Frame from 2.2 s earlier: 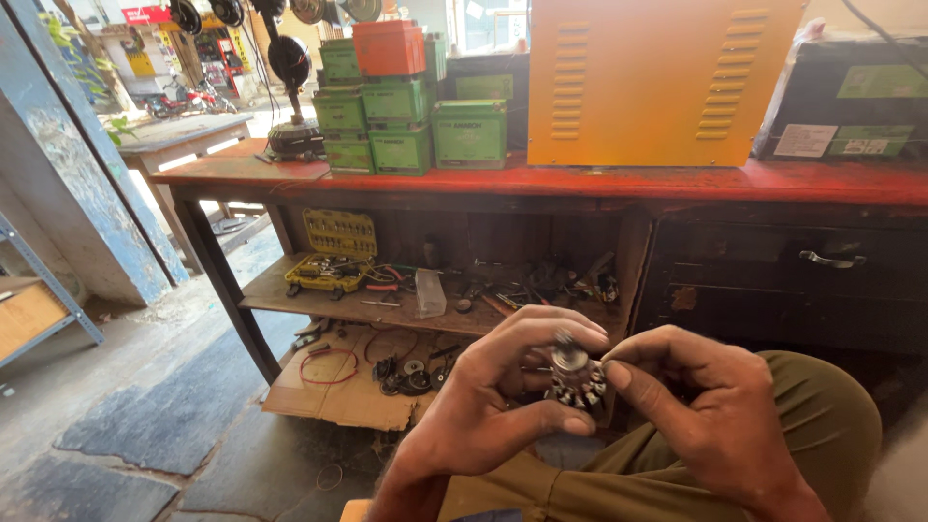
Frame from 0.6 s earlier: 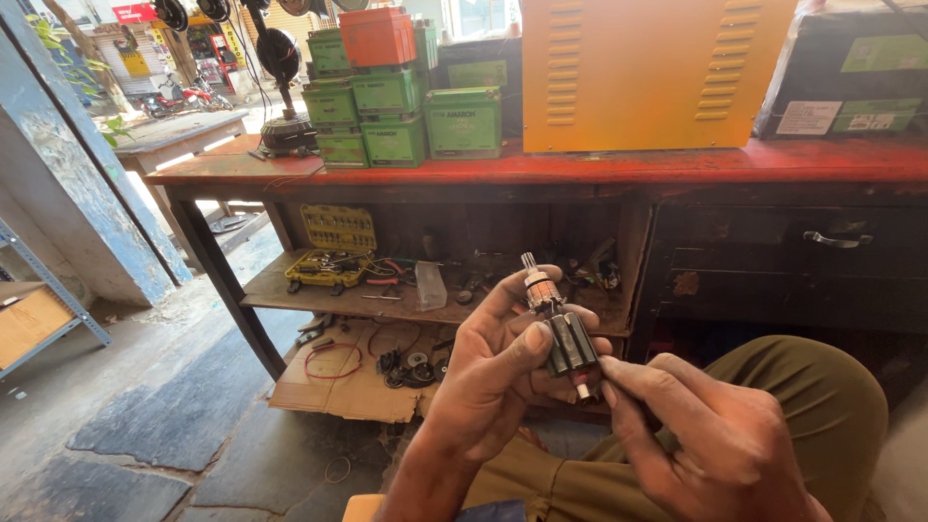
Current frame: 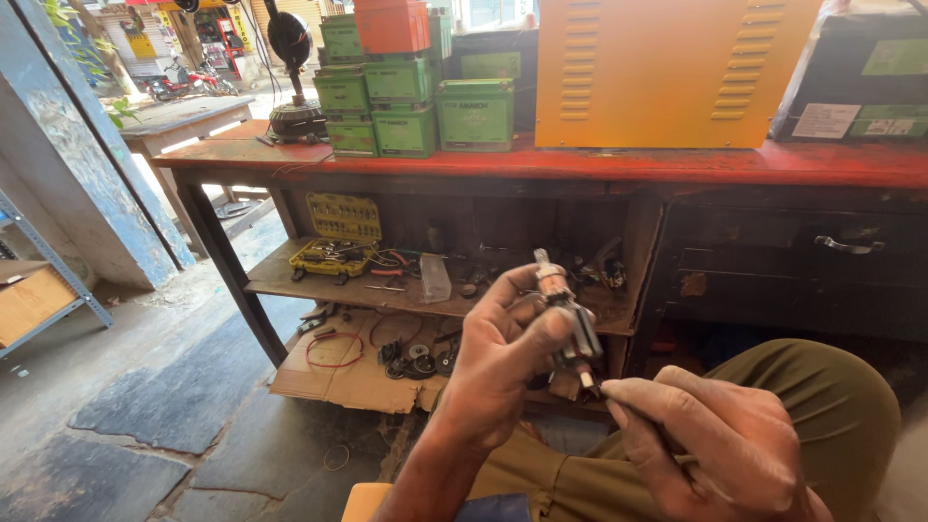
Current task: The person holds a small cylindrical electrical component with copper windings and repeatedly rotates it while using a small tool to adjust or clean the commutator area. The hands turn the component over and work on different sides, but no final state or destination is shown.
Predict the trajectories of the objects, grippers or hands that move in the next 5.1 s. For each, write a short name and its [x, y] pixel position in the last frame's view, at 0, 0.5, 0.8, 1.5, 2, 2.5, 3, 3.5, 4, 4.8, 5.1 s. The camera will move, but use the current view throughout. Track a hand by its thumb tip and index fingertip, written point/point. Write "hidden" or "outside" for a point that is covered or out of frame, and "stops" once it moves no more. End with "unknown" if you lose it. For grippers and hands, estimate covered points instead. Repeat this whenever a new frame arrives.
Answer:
small motor armature with copper commutator: [570, 322] [588, 347] [589, 353] [593, 359] [602, 369] [607, 379] [602, 377] [588, 362] [544, 324] [165, 267] [388, 271]
left hand: [563, 312]/[557, 273] [601, 347]/[578, 292] [609, 377]/[586, 290] [625, 399]/[610, 289] [635, 415]/[626, 321] [634, 442]/[641, 342] [626, 435]/[631, 335] [601, 413]/[610, 325] [537, 331]/[533, 259] [136, 286]/[143, 259] [371, 270]/[355, 221]
right hand: [614, 397]/[619, 379] [623, 360]/[633, 342] [628, 355]/[638, 336] [635, 354]/[655, 338] [631, 354]/[634, 336] [636, 355]/[631, 340] [635, 353]/[637, 337] [631, 349]/[633, 342] [607, 357]/[587, 332] [836, 263]/[836, 258] [715, 295]/[737, 251]

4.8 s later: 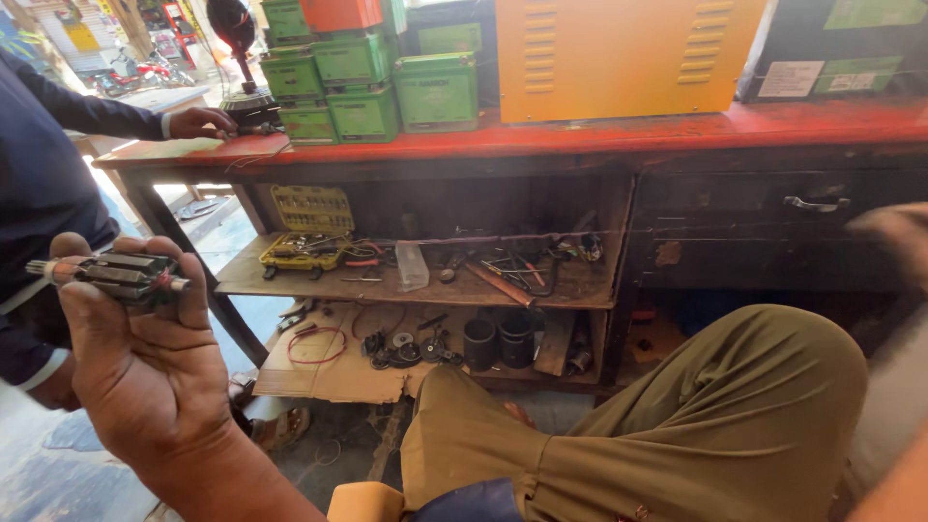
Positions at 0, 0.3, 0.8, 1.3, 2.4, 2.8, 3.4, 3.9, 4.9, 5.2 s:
small motor armature with copper commutator: [116, 274] [356, 264] [485, 291] [515, 304] [548, 348] [555, 347] [545, 347] [559, 350] [535, 360] [519, 320]
left hand: [84, 298]/[91, 267] [336, 265]/[318, 212] [468, 285]/[471, 226] [519, 289]/[516, 244] [563, 347]/[566, 287] [590, 405]/[575, 272] [579, 397]/[549, 278] [587, 407]/[572, 298] [537, 401]/[544, 313] [495, 328]/[501, 247]
right hand: [827, 224]/[826, 219] [703, 266]/[725, 219] [548, 369]/[553, 292] [576, 372]/[569, 350] [594, 352]/[605, 340] [604, 354]/[616, 335] [609, 350]/[618, 323] [610, 334]/[618, 311] [590, 349]/[581, 331] [573, 342]/[573, 322]

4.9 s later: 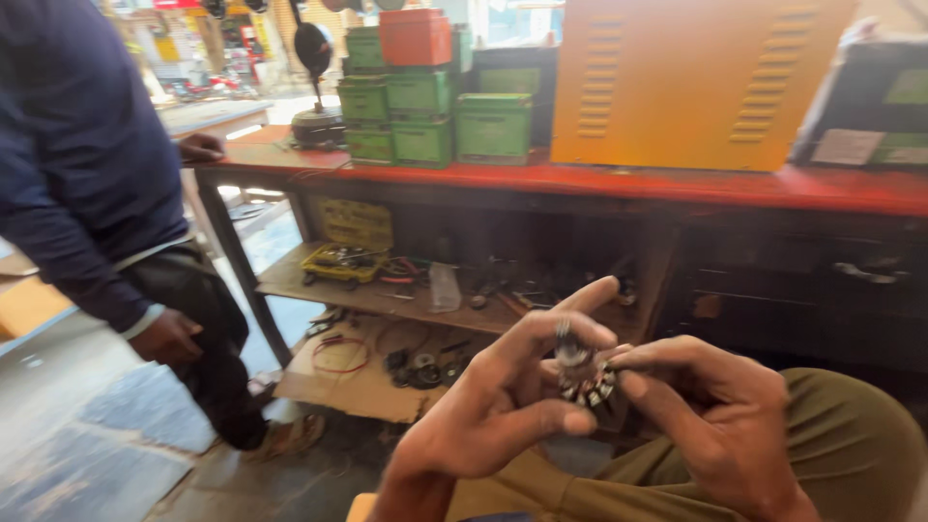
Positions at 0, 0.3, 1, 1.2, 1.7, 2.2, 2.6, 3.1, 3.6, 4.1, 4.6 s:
small motor armature with copper commutator: [586, 380] [571, 343] [578, 345] [584, 350] [595, 359] [612, 371] [615, 366] [621, 386] [592, 357] [582, 332] [574, 324]
left hand: [585, 418]/[597, 338] [550, 347]/[557, 275] [586, 340]/[578, 285] [602, 343]/[590, 297] [610, 364]/[613, 304] [643, 430]/[637, 308] [637, 412]/[634, 298] [620, 426]/[633, 338] [577, 367]/[583, 281] [560, 316]/[569, 271] [560, 307]/[563, 277]
right hand: [632, 382]/[624, 364] [618, 372]/[619, 353] [634, 402]/[614, 384] [644, 414]/[622, 386] [639, 368]/[653, 353] [650, 373]/[663, 354] [651, 361]/[667, 343] [659, 364]/[654, 350] [636, 359]/[632, 340] [620, 377]/[622, 361] [621, 383]/[622, 366]

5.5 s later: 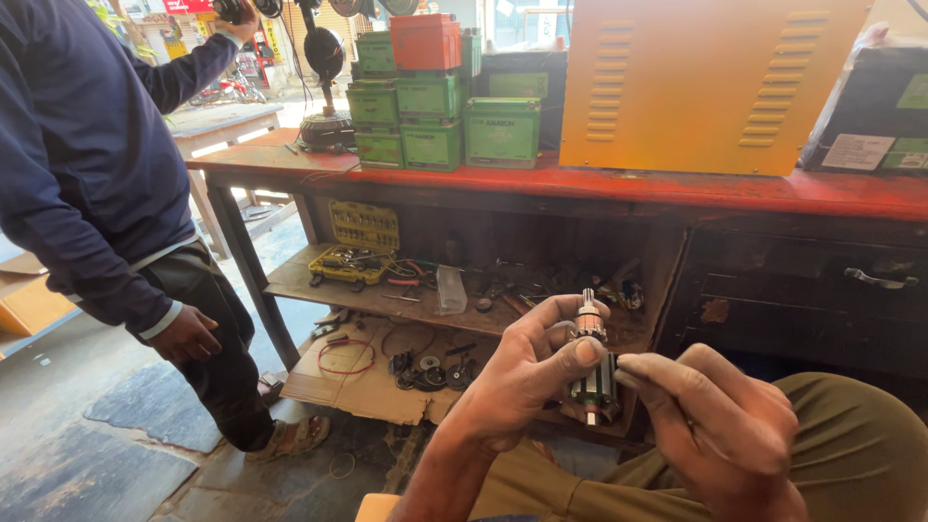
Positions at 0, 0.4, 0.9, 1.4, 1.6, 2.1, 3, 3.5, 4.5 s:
small motor armature with copper commutator: [592, 360] [600, 371] [602, 364] [609, 363] [606, 367] [601, 379] [588, 350] [580, 342] [587, 324]
left hand: [592, 340]/[601, 311] [608, 375]/[620, 311] [621, 396]/[617, 293] [617, 404]/[626, 314] [610, 407]/[621, 313] [597, 421]/[617, 339] [572, 360]/[576, 280] [561, 334]/[565, 267] [575, 332]/[562, 257]
right hand: [625, 371]/[634, 351] [635, 361]/[645, 341] [635, 358]/[651, 343] [645, 362]/[648, 348] [643, 367]/[640, 353] [639, 370]/[627, 360] [633, 368]/[627, 350] [622, 375]/[629, 361] [620, 374]/[629, 351]

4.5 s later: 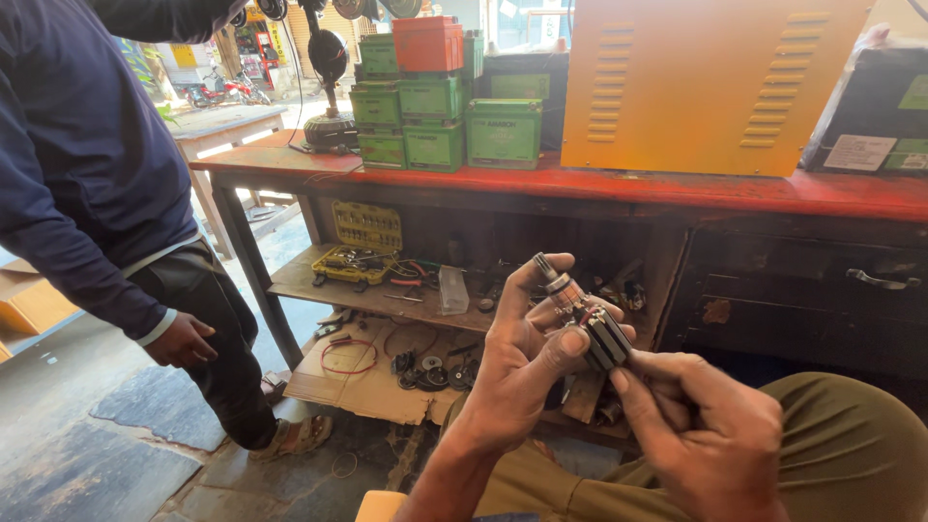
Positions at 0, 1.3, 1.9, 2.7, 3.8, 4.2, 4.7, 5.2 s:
small motor armature with copper commutator: [592, 325] [586, 328] [620, 360] [626, 368] [548, 311] [563, 320] [565, 325] [573, 326]
left hand: [580, 333]/[566, 258] [599, 340]/[571, 263] [637, 393]/[618, 294] [631, 405]/[633, 320] [520, 306]/[532, 254] [542, 314]/[545, 259] [564, 328]/[546, 262] [582, 339]/[555, 264]
right hand: [624, 375]/[633, 352] [616, 392]/[617, 371] [660, 372]/[669, 356] [666, 360]/[663, 349] [643, 370]/[618, 343] [638, 403]/[614, 373] [629, 416]/[611, 392] [614, 418]/[605, 392]

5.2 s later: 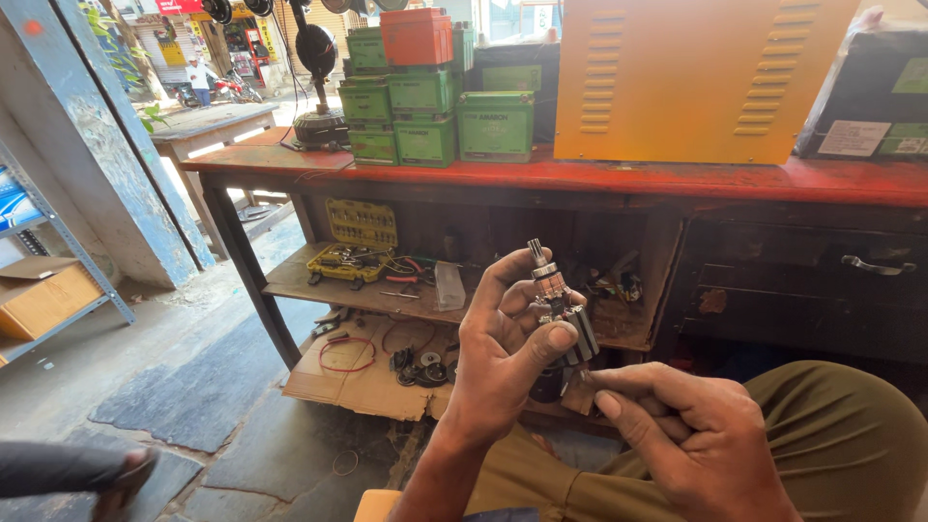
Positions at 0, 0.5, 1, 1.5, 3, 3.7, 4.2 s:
small motor armature with copper commutator: [563, 316] [569, 321] [570, 321] [594, 341] [618, 369] stops
left hand: [571, 330]/[544, 254] [576, 339]/[549, 255] [581, 343]/[548, 256] [606, 364]/[581, 272] [618, 400]/[611, 300] [617, 403]/[617, 305] [616, 403]/[618, 306]
right hand: [607, 407]/[597, 382] [607, 409]/[597, 383] [605, 410]/[596, 383] [616, 387]/[615, 363] [659, 354]/[662, 340] stops

